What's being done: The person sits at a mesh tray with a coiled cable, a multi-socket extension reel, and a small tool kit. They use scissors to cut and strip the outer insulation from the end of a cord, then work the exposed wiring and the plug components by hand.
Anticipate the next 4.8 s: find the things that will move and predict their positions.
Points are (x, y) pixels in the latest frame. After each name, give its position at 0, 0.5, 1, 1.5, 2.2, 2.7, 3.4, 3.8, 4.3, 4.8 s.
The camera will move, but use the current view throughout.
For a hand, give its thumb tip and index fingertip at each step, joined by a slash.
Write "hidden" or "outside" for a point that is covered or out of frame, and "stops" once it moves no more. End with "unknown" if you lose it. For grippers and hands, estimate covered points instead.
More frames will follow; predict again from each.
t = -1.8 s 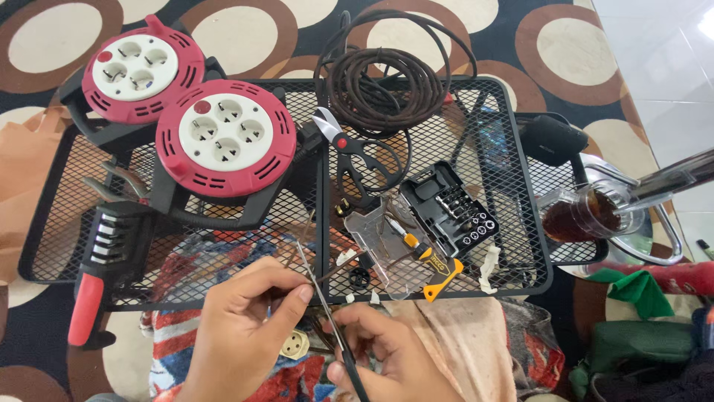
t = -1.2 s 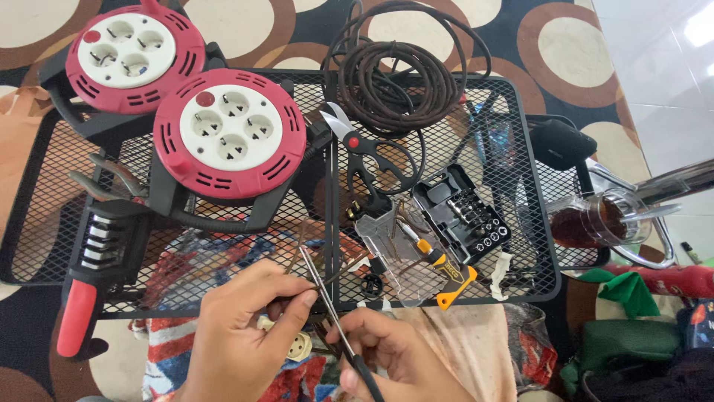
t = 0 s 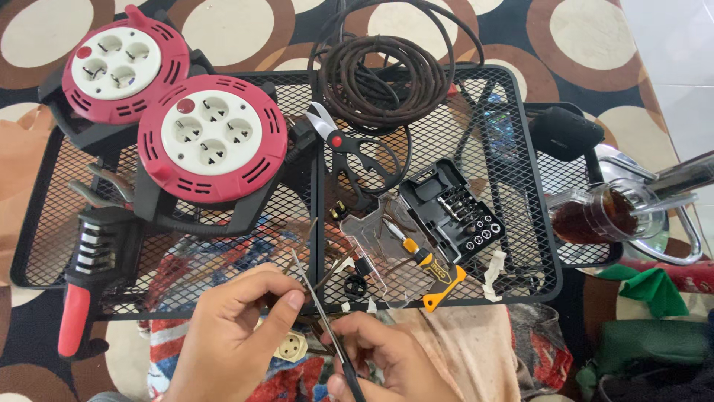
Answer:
left hand: (298, 299)/(301, 301) (300, 308)/(303, 310) (297, 304)/(298, 304) (298, 299)/(296, 295) (291, 289)/(288, 286) (291, 298)/(289, 295) (289, 306)/(291, 310) (288, 305)/(287, 303) (301, 302)/(298, 292) (304, 297)/(299, 293)
right hand: (330, 382)/(326, 341) (337, 389)/(329, 361) (335, 396)/(330, 356) (329, 389)/(327, 352) (328, 386)/(325, 354) (334, 394)/(326, 360) (327, 401)/(328, 359) (328, 398)/(331, 353) (330, 392)/(330, 350) (329, 390)/(328, 345)

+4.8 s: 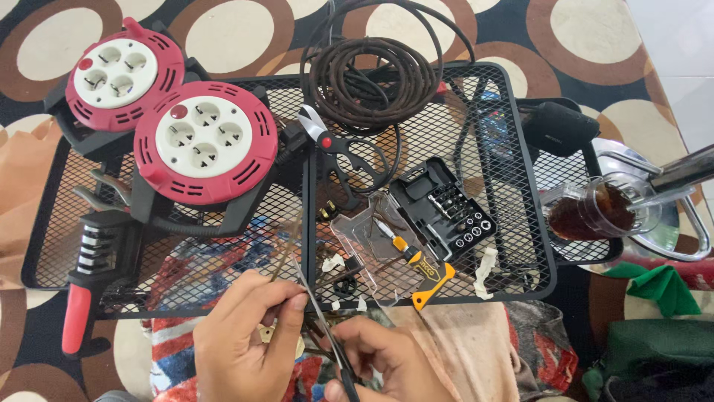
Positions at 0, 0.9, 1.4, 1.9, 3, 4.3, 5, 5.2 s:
black-handled steel scissors: (328, 333) (332, 332) (331, 334) (329, 343) (319, 362) (320, 351) stops
thin brown electrical cord: (308, 291) (311, 298) (309, 300) (303, 306) (287, 323) (288, 313) stops
left hand: (300, 297)/(295, 292) (302, 305)/(298, 299) (299, 306)/(300, 302) (295, 312)/(297, 310) (279, 332)/(272, 322) (282, 323)/(272, 311) (289, 315)/(276, 310) (285, 310)/(271, 307)
right hand: (327, 390)/(328, 346) (329, 387)/(329, 349) (334, 389)/(329, 356) (332, 395)/(328, 370) outside/(337, 378) outside/(334, 368) outside/(326, 367) (330, 399)/(326, 363)

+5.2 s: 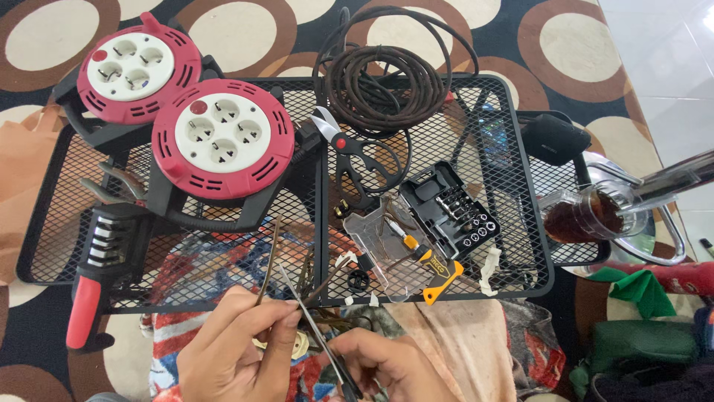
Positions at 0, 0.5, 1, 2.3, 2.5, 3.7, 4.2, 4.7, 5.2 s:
black-handled steel scissors: (324, 344) (326, 346) (327, 346) (331, 336) (325, 343) (334, 304) (321, 339) (300, 344) (290, 354)
thin brown electrical cord: (302, 306) (303, 306) (293, 311) (304, 296) (288, 303) (303, 251) (283, 293) (277, 304) (272, 327)
left hand: (297, 307)/(285, 304) (294, 312)/(286, 308) (279, 320)/(289, 218) (300, 298)/(295, 302) (280, 305)/(282, 300) (293, 267)/(299, 267) (276, 291)/(284, 283) (271, 304)/(264, 297) (266, 326)/(262, 317)
right hand: (336, 396)/(330, 361) (338, 396)/(333, 359) (337, 400)/(328, 372) (339, 387)/(326, 365) (341, 388)/(324, 372) (361, 361)/(322, 336) (348, 396)/(320, 370) (316, 392)/(303, 370) outside/(306, 392)

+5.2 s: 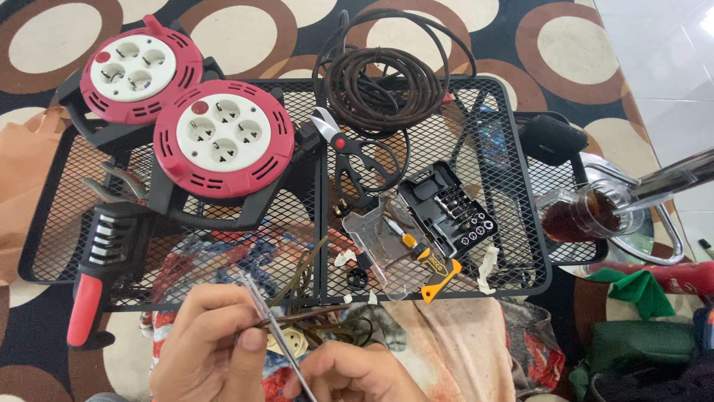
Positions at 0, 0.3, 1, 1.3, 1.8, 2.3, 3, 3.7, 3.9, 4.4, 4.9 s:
black-handled steel scissors: (287, 351) (287, 351) (290, 347) (287, 349) (290, 342) (290, 339) (290, 343) (291, 342) (289, 341) (305, 326) (305, 289)
thin brown electrical cord: (268, 323) (268, 322) (278, 325) (272, 327) (272, 316) (280, 320) (279, 320) (280, 320) (276, 316) (281, 285) (286, 253)
left hand: (262, 321)/(258, 313) (260, 320)/(252, 316) (269, 329)/(258, 324) (263, 331)/(253, 325) (266, 320)/(250, 316) (268, 320)/(257, 316) (263, 322)/(256, 321) (268, 323)/(257, 324) (262, 316)/(250, 320) (270, 292)/(267, 285) (277, 257)/(281, 263)
right hand: outside/(302, 389) outside/(306, 377) (317, 401)/(306, 369) (317, 400)/(303, 362) (316, 396)/(306, 361) (315, 401)/(308, 354) (320, 400)/(307, 364) outside/(304, 372) (313, 396)/(304, 365) (300, 384)/(300, 341) (299, 341)/(300, 298)

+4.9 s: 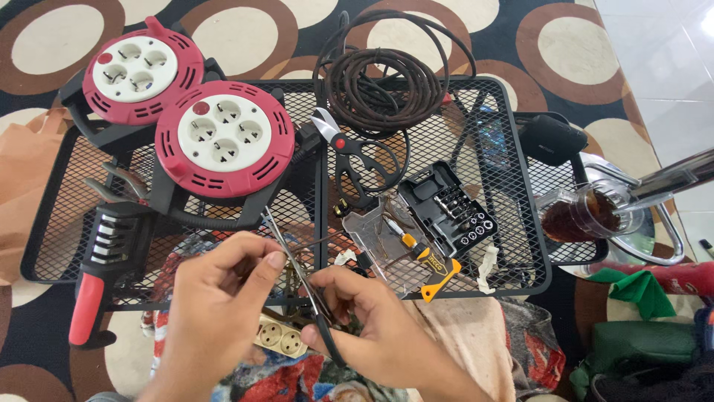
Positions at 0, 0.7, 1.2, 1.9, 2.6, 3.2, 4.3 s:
black-handled steel scissors: (307, 288) (318, 271) (314, 273) (373, 228) (371, 246) (328, 250) (327, 266)
thin brown electrical cord: (288, 252) (290, 237) (284, 242) (355, 194) (355, 216) (303, 212) (299, 224)
left hand: (279, 257)/(282, 262) (280, 253)/(279, 239) (274, 249)/(284, 252) (347, 200)/(347, 191) (348, 223)/(353, 225) (294, 219)/(301, 215) (290, 232)/(294, 231)
right hand: (301, 340)/(302, 298) (323, 308)/(313, 294) (318, 323)/(317, 284) (368, 272)/(362, 246) (366, 295)/(363, 263) (324, 286)/(318, 260) (323, 307)/(324, 278)

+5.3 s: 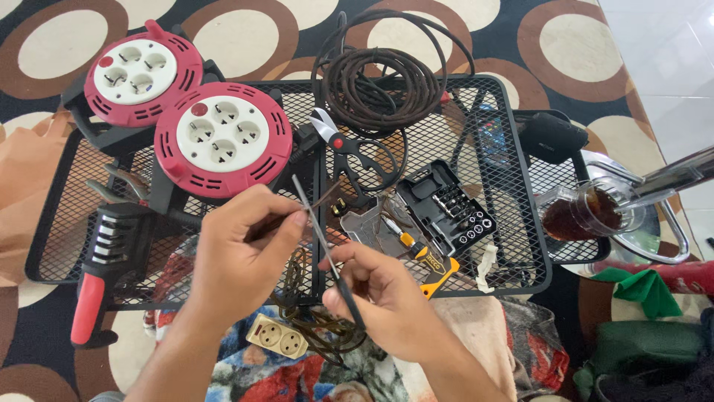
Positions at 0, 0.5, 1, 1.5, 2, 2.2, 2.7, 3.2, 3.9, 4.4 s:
black-handled steel scissors: (328, 256) (337, 246) (329, 258) (320, 294) (321, 295) (320, 288) stops
thin brown electrical cord: (308, 210) (317, 202) (311, 217) (295, 261) (298, 261) (298, 255) (298, 253) (298, 260) (301, 259) (304, 258)
left hand: (299, 219)/(296, 220) (309, 210)/(306, 212) (301, 225)/(302, 224) (282, 268)/(285, 264) (287, 267)/(285, 265) (285, 266)/(286, 259) (288, 262)/(290, 258) (288, 267)/(291, 265) (288, 274)/(287, 257) (292, 269)/(291, 254)
right hand: (323, 297)/(321, 273) (331, 288)/(330, 262) (325, 299)/(323, 271) (333, 350)/(320, 321) (325, 350)/(316, 318) (324, 348)/(319, 313) (325, 341)/(318, 304) (322, 346)/(317, 306) (325, 352)/(319, 311) (326, 352)/(324, 307)

